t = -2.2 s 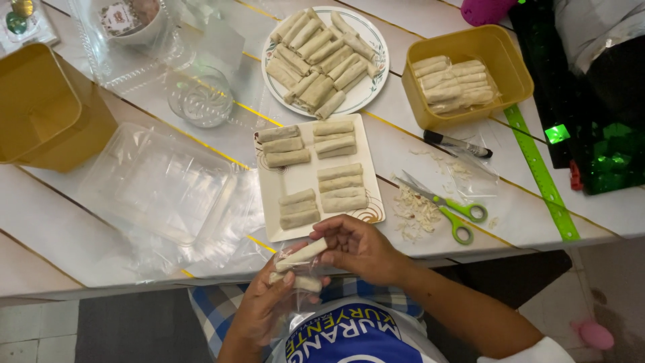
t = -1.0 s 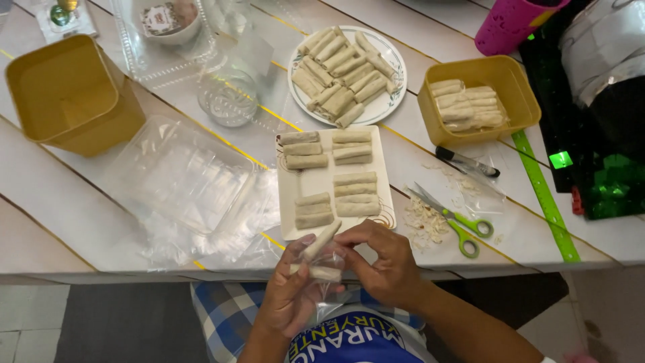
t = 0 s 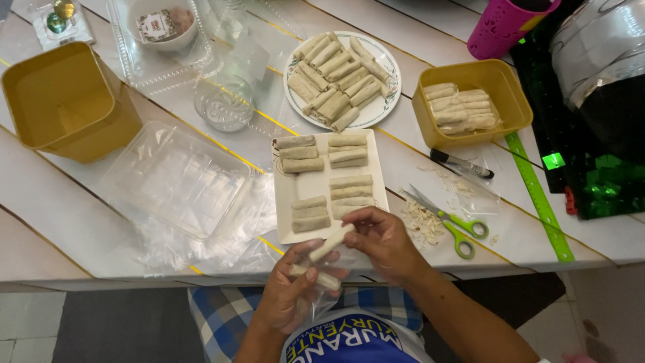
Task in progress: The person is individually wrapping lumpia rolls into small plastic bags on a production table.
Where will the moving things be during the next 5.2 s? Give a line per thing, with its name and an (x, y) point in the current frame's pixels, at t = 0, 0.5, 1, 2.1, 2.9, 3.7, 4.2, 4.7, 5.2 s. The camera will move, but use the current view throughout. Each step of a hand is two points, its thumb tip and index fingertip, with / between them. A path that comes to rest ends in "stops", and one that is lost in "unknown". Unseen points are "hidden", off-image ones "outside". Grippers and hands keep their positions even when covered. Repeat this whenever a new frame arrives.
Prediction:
small clear plastic bag: (319, 282) (321, 279) (315, 277) (312, 279) (303, 275) (330, 224) (325, 225) (326, 229) (332, 232)
pale lumpia roll: (332, 243) (323, 249) (315, 257) (306, 254) (300, 252) (331, 213) (322, 221) (320, 226) (328, 226)
pale lumpia roll: (316, 277) (315, 281) (314, 281) (311, 272) (305, 266) hidden hidden hidden hidden
left hand: (317, 273)/(319, 244) (321, 274)/(326, 245) (313, 270)/(318, 248) (307, 264)/(311, 246) (306, 260)/(305, 243) (329, 221)/(328, 211) (332, 226)/(333, 211) (326, 227)/(326, 219) (326, 231)/(325, 230)
right hand: (346, 238)/(344, 222) (341, 256)/(342, 243) (345, 269)/(341, 243) (323, 255)/(317, 253) (323, 254)/(315, 255) (342, 213)/(340, 218) (342, 220)/(337, 221) (339, 226)/(342, 224) (345, 225)/(343, 223)

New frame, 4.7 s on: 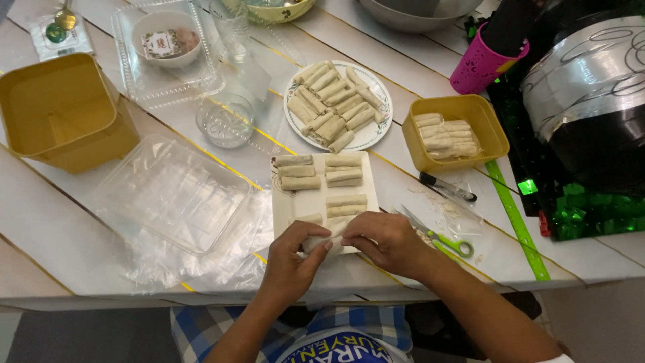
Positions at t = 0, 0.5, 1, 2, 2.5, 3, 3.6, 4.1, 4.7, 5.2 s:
small clear plastic bag: (329, 244) (334, 247) (331, 245) (326, 245) (334, 243) (337, 244) (342, 246) (343, 245) stops
pale lumpia roll: (322, 241) (330, 242) (333, 238) (326, 242) (332, 237) (337, 239) (343, 239) (342, 238) stops
left hand: (328, 243)/(327, 235) (328, 246)/(327, 245) (327, 248)/(324, 246) (321, 233)/(319, 234) (327, 234)/(328, 223) (331, 235)/(337, 217) (332, 247)/(335, 242) (330, 252)/(330, 254) (327, 244)/(326, 244) (331, 248)/(331, 247)
right hand: (343, 241)/(345, 240) (347, 241)/(345, 239) (348, 231)/(351, 229) (341, 246)/(344, 240) (345, 235)/(343, 234) (346, 234)/(343, 234) (367, 219)/(362, 211) (376, 201)/(370, 191) (352, 201)/(349, 197) (366, 207)/(358, 195)

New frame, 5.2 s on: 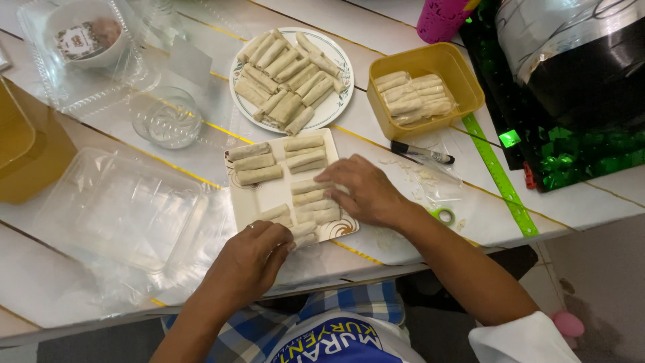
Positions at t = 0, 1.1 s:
left hand: (286, 247)/(286, 246) (282, 260)/(283, 260)

